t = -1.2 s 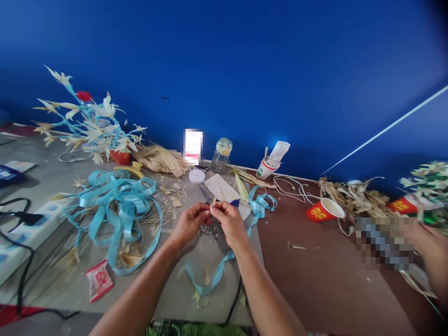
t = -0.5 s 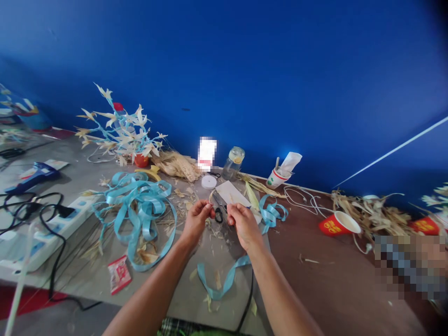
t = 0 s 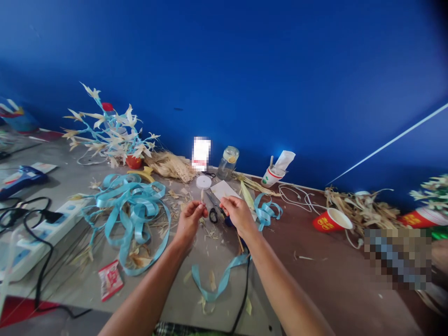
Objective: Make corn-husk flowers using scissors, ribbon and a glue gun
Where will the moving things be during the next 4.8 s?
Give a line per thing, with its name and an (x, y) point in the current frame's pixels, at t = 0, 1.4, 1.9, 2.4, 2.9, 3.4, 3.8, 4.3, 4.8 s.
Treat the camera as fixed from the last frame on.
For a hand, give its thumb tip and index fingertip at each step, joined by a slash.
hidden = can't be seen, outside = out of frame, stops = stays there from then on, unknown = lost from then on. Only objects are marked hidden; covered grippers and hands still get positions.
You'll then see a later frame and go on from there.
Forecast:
slender pointed corn-husk petal: (202, 196) (222, 222) (224, 232) (225, 233) (221, 240) (206, 209) (209, 206) (213, 204) (215, 205)
small tan corn-husk piece: hidden hidden hidden hidden hidden (197, 186) (214, 211) (215, 217) (219, 213)
left hand: (205, 205)/(204, 206) (220, 226)/(222, 229) (221, 232)/(224, 238) (220, 232)/(224, 239) (214, 234)/(219, 241) (204, 215)/(204, 216) (206, 204)/(204, 203) (217, 213)/(215, 215) (219, 213)/(217, 218)
right hand: (221, 199)/(221, 207) (195, 200)/(194, 193) (186, 195)/(185, 190) (188, 189)/(189, 194) (173, 193)/(170, 190) (200, 182)/(198, 182) (217, 204)/(214, 202) (218, 210)/(219, 204) (223, 208)/(223, 205)

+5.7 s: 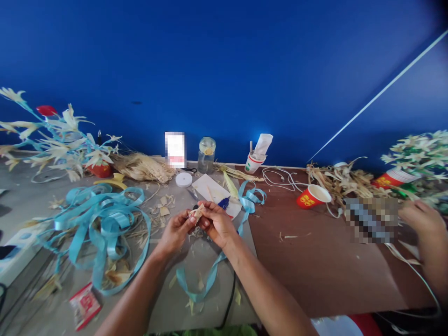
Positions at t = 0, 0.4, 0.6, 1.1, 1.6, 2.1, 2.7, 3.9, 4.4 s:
black-handled scissors: (194, 198) (194, 198) (194, 198) (194, 198) (194, 198) (194, 208) (193, 209) (192, 229) (196, 224)
small tan corn-husk piece: (197, 213) (193, 215) (191, 216) (195, 210) (188, 214) (177, 208) (176, 206) (174, 205) (184, 209)
left hand: (198, 218)/(199, 222) (187, 210)/(188, 218) (186, 207)/(185, 218) (193, 211)/(192, 211) (187, 209)/(187, 218) (175, 205)/(175, 216) (176, 205)/(176, 211) (175, 203)/(175, 208) (183, 207)/(185, 208)
right hand: (201, 210)/(201, 204) (198, 215)/(199, 212) (195, 218)/(197, 219) (199, 213)/(200, 215) (188, 224)/(189, 223) (197, 211)/(200, 205) (199, 210)/(200, 205) (187, 236)/(186, 224) (189, 230)/(189, 220)

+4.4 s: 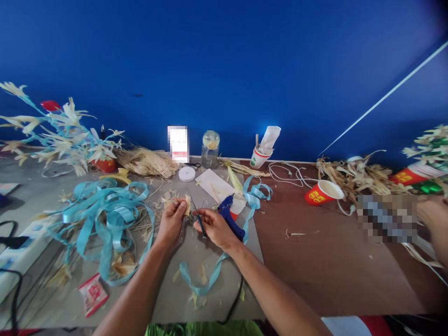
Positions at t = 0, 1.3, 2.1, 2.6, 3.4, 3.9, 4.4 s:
black-handled scissors: (199, 219) (194, 228) (191, 229) (192, 228) (193, 226) (194, 227) (197, 226)
left hand: (186, 202)/(189, 203) (180, 199)/(181, 203) (180, 199)/(182, 205) (180, 199)/(180, 206) (180, 199)/(179, 210) (181, 198)/(179, 210) (186, 200)/(185, 210)
right hand: (192, 225)/(193, 216) (191, 234)/(189, 222) (187, 237)/(185, 225) (190, 236)/(187, 226) (193, 235)/(187, 227) (188, 236)/(188, 227) (192, 231)/(191, 225)

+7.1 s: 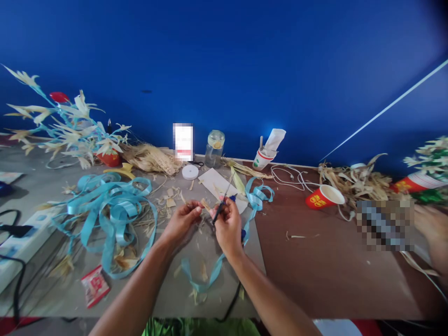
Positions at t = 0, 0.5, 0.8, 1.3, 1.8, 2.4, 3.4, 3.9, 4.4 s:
black-handled scissors: (221, 205) (216, 206) (215, 205) (221, 203) (199, 223) (198, 222) (220, 206) (216, 207) (200, 223)
slender pointed corn-husk petal: (183, 198) (184, 199) (194, 202) (190, 200) hidden hidden hidden hidden hidden
small tan corn-husk piece: (205, 204) (204, 208) (206, 215) (207, 210) (191, 199) (194, 199) (204, 209) (203, 214) (185, 204)
left hand: (203, 209)/(203, 209) (205, 207)/(201, 215) (210, 213)/(208, 219) (209, 212)/(204, 215) (192, 201)/(191, 204) (195, 202)/(193, 207) (205, 211)/(202, 214) (199, 204)/(196, 212) (188, 197)/(184, 207)
right hand: (213, 209)/(220, 198) (207, 212)/(214, 199) (209, 209)/(215, 196) (213, 207)/(219, 196) (195, 230)/(195, 216) (194, 227)/(195, 216) (209, 210)/(217, 199) (207, 212)/(213, 202) (196, 233)/(197, 223)

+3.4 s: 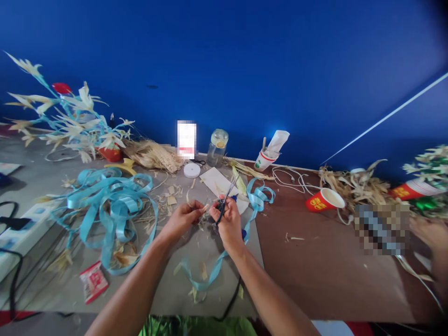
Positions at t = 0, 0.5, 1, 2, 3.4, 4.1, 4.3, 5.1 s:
black-handled scissors: (223, 205) (218, 207) (201, 222) (216, 209) (200, 225) (204, 222) (205, 221) (194, 231)
small tan corn-husk piece: (206, 207) (204, 212) (187, 202) (203, 210) (187, 198) (188, 199) (188, 198) (200, 203)
left hand: (207, 210)/(204, 213) (202, 203)/(198, 210) (190, 195)/(186, 205) (205, 205)/(201, 210) (189, 194)/(186, 204) (188, 195)/(186, 202) (188, 195)/(185, 202) (198, 201)/(197, 198)
right hand: (212, 208)/(219, 198) (209, 211)/(215, 201) (198, 232)/(199, 221) (204, 217)/(212, 205) (193, 230)/(194, 227) unknown

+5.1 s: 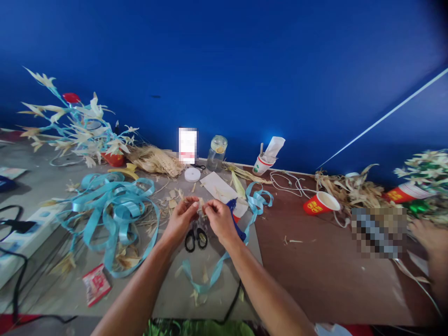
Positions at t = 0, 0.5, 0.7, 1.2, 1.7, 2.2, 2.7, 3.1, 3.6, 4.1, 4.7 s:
slender pointed corn-husk petal: (181, 195) (186, 191) (191, 195) (200, 195) (203, 195) (202, 206) (204, 213) (197, 201) (189, 191) (193, 199) (188, 195)
small tan corn-husk piece: (201, 205) (206, 198) (200, 204) (201, 203) (204, 204) hidden hidden hidden (200, 196) (198, 199) (218, 188)
left hand: (199, 204)/(198, 201) (194, 201)/(193, 197) (194, 200)/(192, 200) (197, 205)/(195, 204) (198, 205)/(197, 204) (198, 209)/(201, 203) (203, 216)/(204, 217) (196, 203)/(196, 205) (187, 197)/(186, 198) (197, 203)/(198, 203) (193, 207)/(191, 192)
right hand: (204, 204)/(204, 211) (210, 201)/(209, 200) (208, 202)/(203, 204) (206, 202)/(204, 194) (208, 200)/(207, 191) (210, 202)/(203, 194) (208, 203)/(204, 196) (199, 202)/(198, 204) (202, 202)/(206, 208) (200, 199)/(200, 203) (222, 186)/(224, 190)

